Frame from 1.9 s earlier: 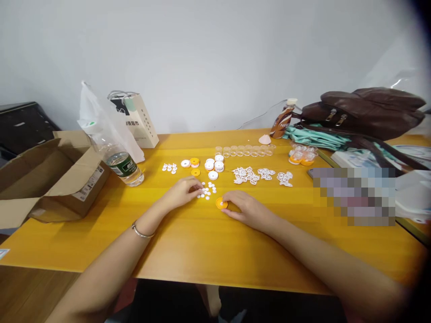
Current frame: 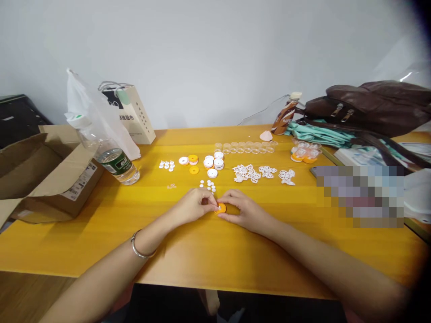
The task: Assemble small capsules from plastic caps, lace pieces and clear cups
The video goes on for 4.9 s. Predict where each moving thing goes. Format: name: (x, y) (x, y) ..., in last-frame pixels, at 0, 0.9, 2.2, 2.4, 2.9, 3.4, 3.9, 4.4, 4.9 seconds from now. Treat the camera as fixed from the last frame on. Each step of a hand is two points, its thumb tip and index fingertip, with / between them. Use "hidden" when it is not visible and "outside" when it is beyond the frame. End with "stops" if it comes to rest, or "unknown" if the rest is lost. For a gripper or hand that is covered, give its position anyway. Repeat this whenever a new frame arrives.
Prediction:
small white plastic disc: hidden hidden hidden (209, 199) (215, 199) (223, 198) (222, 207) (218, 213) (218, 213)
left hand: (218, 207)/(218, 210) (215, 208)/(215, 199) (206, 198)/(208, 200) (209, 200)/(209, 197) (206, 197)/(207, 200) (221, 199)/(220, 198) (212, 203)/(214, 205) (214, 209)/(212, 209) (213, 209)/(210, 209)
right hand: (220, 215)/(216, 207) (220, 216)/(216, 208) (220, 216)/(216, 205) (220, 216)/(216, 205) (223, 207)/(220, 195) (228, 203)/(223, 203) (227, 208)/(223, 211) (226, 216)/(221, 218) (226, 216)/(220, 219)

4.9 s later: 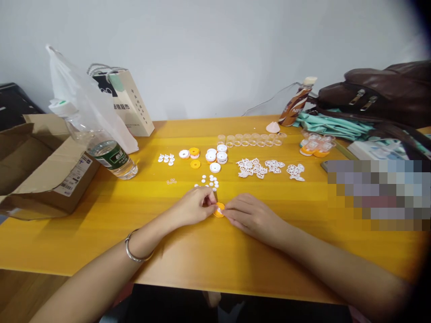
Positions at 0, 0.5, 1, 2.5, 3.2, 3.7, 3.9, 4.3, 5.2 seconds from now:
orange plastic cap: (220, 210) (220, 210) (224, 211) (227, 202) (231, 198) (229, 200) (227, 203) stops
white plastic cap: (211, 154) (211, 154) (211, 154) (214, 154) (216, 198) (210, 203) hidden hidden hidden
small white plastic disc: (217, 209) (218, 209) hidden (224, 201) (228, 197) hidden hidden hidden hidden
small white plastic disc: (222, 211) (224, 211) (226, 208) (232, 201) (235, 198) (231, 200) (230, 203) stops
left hand: (216, 207)/(213, 206) (216, 205)/(214, 208) (223, 208)/(224, 210) (215, 160)/(216, 152) (213, 205)/(221, 193) (223, 202)/(226, 198) (224, 204)/(224, 203) (224, 203)/(219, 203) (218, 203)/(220, 205)
right hand: (230, 215)/(223, 217) (226, 218)/(226, 217) (226, 215)/(224, 208) (228, 215)/(220, 191) (229, 210)/(227, 192) (227, 211)/(223, 195) (225, 214)/(222, 198) (224, 214)/(220, 200) (225, 216)/(220, 202)

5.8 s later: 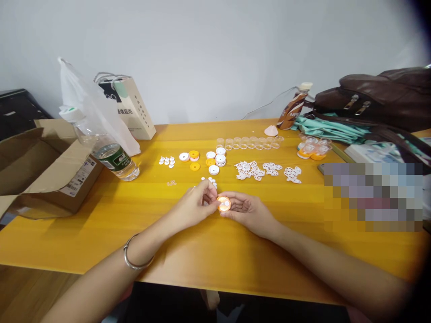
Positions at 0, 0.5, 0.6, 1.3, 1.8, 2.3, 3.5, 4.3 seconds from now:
orange plastic cap: (224, 204) (227, 197) (228, 196) (229, 202) (227, 202) (229, 205) (231, 209) (230, 209)
white plastic cap: hidden (209, 205) (211, 198) (216, 196) (218, 199) (222, 204) (225, 209) (225, 210)
small white plastic disc: (226, 204) (231, 197) (232, 196) (232, 202) (231, 203) hidden hidden hidden
left hand: (221, 203)/(217, 198) (213, 209)/(216, 205) (212, 202)/(214, 197) (214, 201)/(220, 189) (216, 205)/(225, 192) (221, 211)/(231, 197) (220, 212)/(232, 206) (221, 212)/(233, 202)
right hand: (223, 215)/(217, 198) (226, 206)/(223, 191) (226, 206)/(224, 191) (225, 213)/(221, 192) (225, 213)/(220, 192) (223, 217)/(216, 196) (223, 219)/(216, 202) (224, 219)/(216, 202)

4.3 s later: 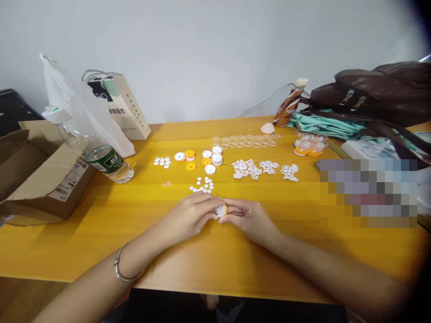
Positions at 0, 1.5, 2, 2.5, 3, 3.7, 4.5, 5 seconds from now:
white lace piece: hidden hidden hidden hidden (288, 177) (230, 210) (220, 196) (221, 197)
left hand: (216, 213)/(229, 203) (216, 214)/(227, 205) (218, 207)/(222, 205) (214, 208)/(216, 212) (218, 209)/(222, 214) (224, 214)/(228, 210) (212, 199)/(216, 198) (213, 200)/(217, 198)
right hand: (220, 221)/(212, 202) (221, 212)/(221, 203) (222, 208)/(227, 196) (257, 171)/(262, 174) (290, 178)/(290, 178) (227, 207)/(231, 203) (254, 178)/(254, 180) (254, 176)/(257, 179)

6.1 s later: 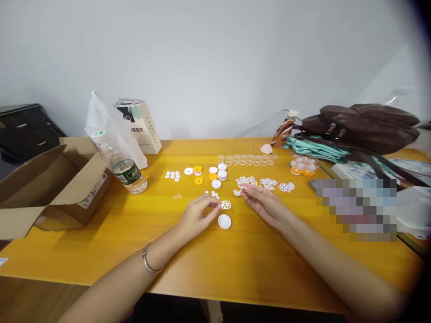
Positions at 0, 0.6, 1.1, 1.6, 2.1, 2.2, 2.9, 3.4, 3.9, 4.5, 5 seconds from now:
white lace piece: (243, 187) (226, 203) (227, 205) (227, 206) (227, 209) (228, 208) (224, 204) (224, 204) (224, 205) stops
white lace piece: hidden (243, 189) (243, 189) (243, 189) (243, 189) (243, 189) (243, 192) (243, 185) (247, 187) (234, 196) (225, 206)
right hand: (245, 189)/(242, 186) (230, 207)/(224, 200) (228, 209)/(225, 202) (229, 211)/(226, 203) (228, 215)/(230, 210) (228, 214)/(230, 208) (245, 194)/(245, 190) (245, 187)/(247, 189) (249, 184)/(253, 185) (239, 198)/(238, 194) (228, 210)/(224, 204)

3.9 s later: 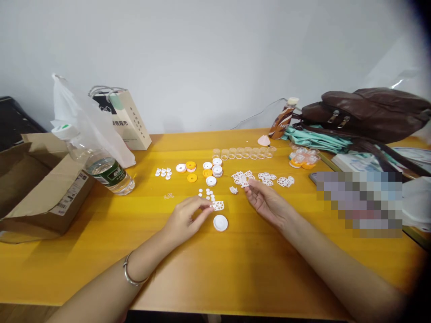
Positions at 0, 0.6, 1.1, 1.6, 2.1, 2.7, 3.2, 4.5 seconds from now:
white plastic cap: (220, 223) (220, 223) (220, 223) (220, 223) (220, 223) (220, 222) (220, 221) (221, 205)
white lace piece: (218, 205) (218, 206) (218, 209) (220, 212) (225, 209) (221, 219) (220, 220) (221, 202)
white lace piece: (220, 205) (220, 206) (220, 209) (220, 212) (225, 208) (222, 219) (221, 220) (222, 202)
white lace piece: (245, 185) (230, 197) (220, 208) (220, 211) (225, 208) (222, 218) (220, 219) (223, 201)
left hand: (209, 210)/(213, 207) (210, 212)/(214, 208) (211, 212)/(214, 210) (212, 215)/(215, 214) (222, 230)/(219, 213) (223, 230)/(221, 220) (226, 231)/(220, 220) (218, 155)/(217, 149)
right hand: (247, 180)/(251, 182) (235, 199)/(235, 193) (224, 212)/(219, 205) (222, 216)/(222, 209) (225, 212)/(224, 207) (227, 219)/(222, 223) (225, 221)/(221, 229) (222, 212)/(217, 196)

